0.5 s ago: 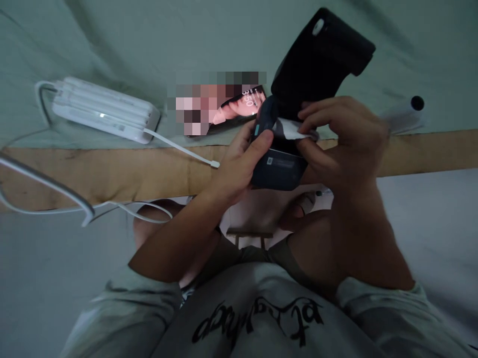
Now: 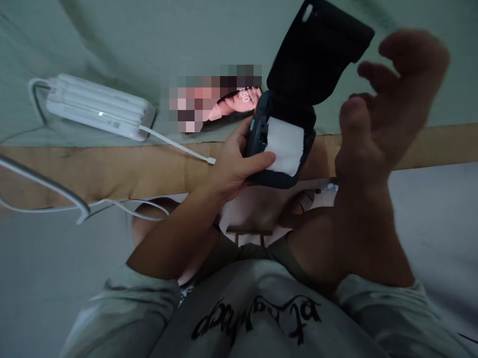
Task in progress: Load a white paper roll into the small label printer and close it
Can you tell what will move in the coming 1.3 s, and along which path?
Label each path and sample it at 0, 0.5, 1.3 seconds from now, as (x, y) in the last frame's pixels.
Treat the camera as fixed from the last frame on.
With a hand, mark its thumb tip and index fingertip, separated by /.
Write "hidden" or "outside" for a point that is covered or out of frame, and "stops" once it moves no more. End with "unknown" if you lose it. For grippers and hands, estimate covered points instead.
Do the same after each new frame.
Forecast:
white paper roll: (285, 144) (276, 161) (283, 168)
left hand: (281, 152)/(271, 126) (268, 123)/(270, 124) (261, 115)/(274, 127)
right hand: (350, 109)/(366, 61) (305, 138)/(300, 88) (304, 159)/(308, 98)

